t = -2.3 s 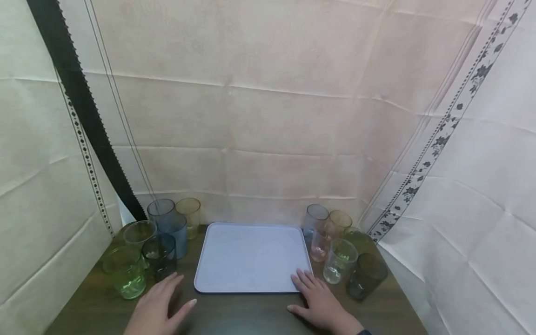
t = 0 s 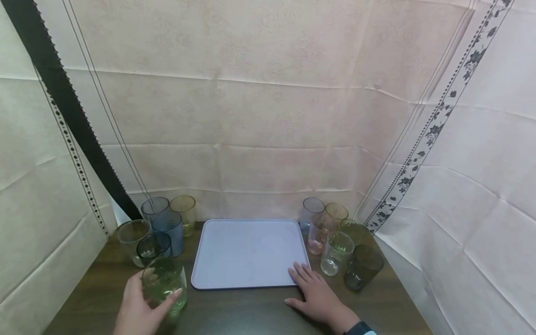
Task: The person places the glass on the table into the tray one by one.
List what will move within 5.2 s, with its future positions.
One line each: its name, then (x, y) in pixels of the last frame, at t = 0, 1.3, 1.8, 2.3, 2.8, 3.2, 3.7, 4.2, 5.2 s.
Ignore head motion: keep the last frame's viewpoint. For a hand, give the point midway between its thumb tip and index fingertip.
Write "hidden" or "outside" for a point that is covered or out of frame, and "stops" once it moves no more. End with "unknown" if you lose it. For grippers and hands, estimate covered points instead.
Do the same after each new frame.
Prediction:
green glass: (164, 286) (212, 224) (212, 212) stops
left hand: (164, 279) (208, 220) (208, 210) (208, 208) (208, 209) (207, 213) (201, 239) (178, 277) (151, 253)

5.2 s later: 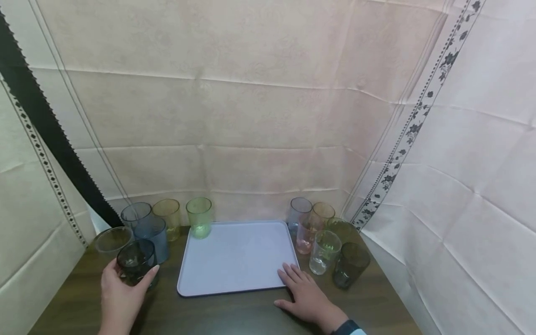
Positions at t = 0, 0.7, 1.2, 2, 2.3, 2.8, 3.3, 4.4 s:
dark gray glass: (138, 262) (137, 263) (151, 260) (189, 242) (195, 236) stops
left hand: (134, 261) (132, 262) (147, 257) (184, 240) (192, 233) (191, 235) (191, 236) (148, 265)

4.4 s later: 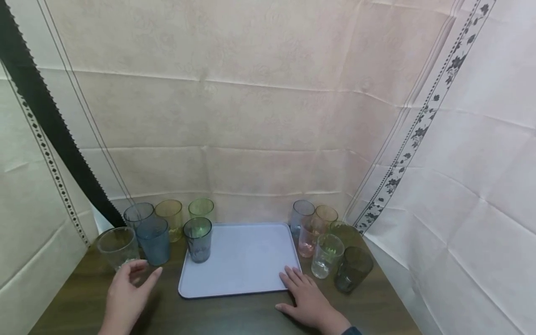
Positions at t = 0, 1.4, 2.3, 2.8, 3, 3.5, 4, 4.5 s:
clear glass: (120, 250) (120, 251) (123, 258) (153, 262) (166, 262) (187, 262) (191, 265) (191, 265)
left hand: (150, 265) (115, 247) (119, 253) (150, 256) (164, 257) (185, 256) (190, 260) (191, 261)

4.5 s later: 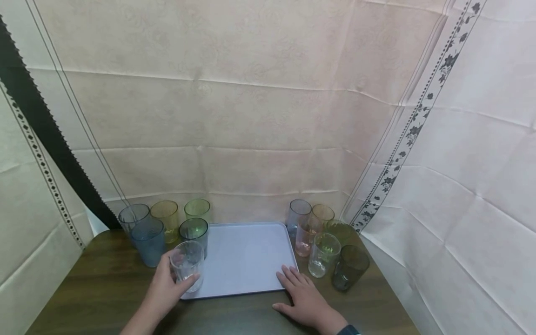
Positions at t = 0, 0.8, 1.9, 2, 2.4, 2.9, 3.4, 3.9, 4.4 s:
smoky brown glass: (350, 268) (350, 268) (350, 268) (350, 268) (350, 267) (351, 268) (342, 275) (295, 266) (252, 242)
left hand: (187, 262) (188, 276) stops

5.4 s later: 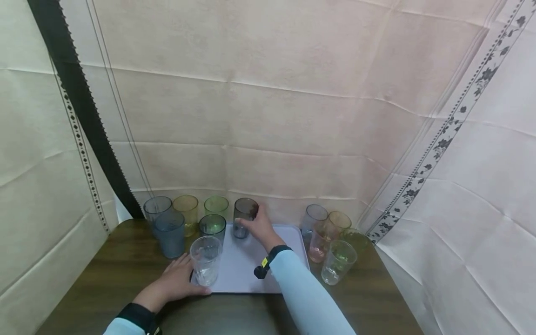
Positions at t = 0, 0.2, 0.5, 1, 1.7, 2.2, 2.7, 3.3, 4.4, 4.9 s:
clear glass: (338, 262) (338, 262) (338, 262) (338, 262) (338, 262) (338, 262) (338, 262) (339, 263) (296, 254) (259, 242)
right hand: (244, 210) (244, 210) (243, 211) (241, 211) (264, 239) (320, 269) (343, 262) (338, 259) (294, 248) (258, 234)

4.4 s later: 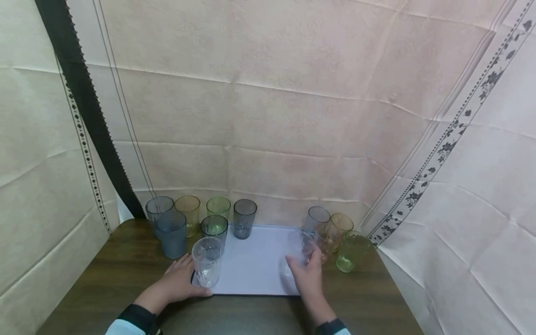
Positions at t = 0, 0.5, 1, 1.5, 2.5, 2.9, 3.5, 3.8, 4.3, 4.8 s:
clear glass: (298, 256) (261, 243) (246, 238) stops
right hand: (296, 249) (260, 235) (245, 233) (242, 233) (255, 241) (281, 262) (339, 267) (358, 256) (353, 246) (355, 248)

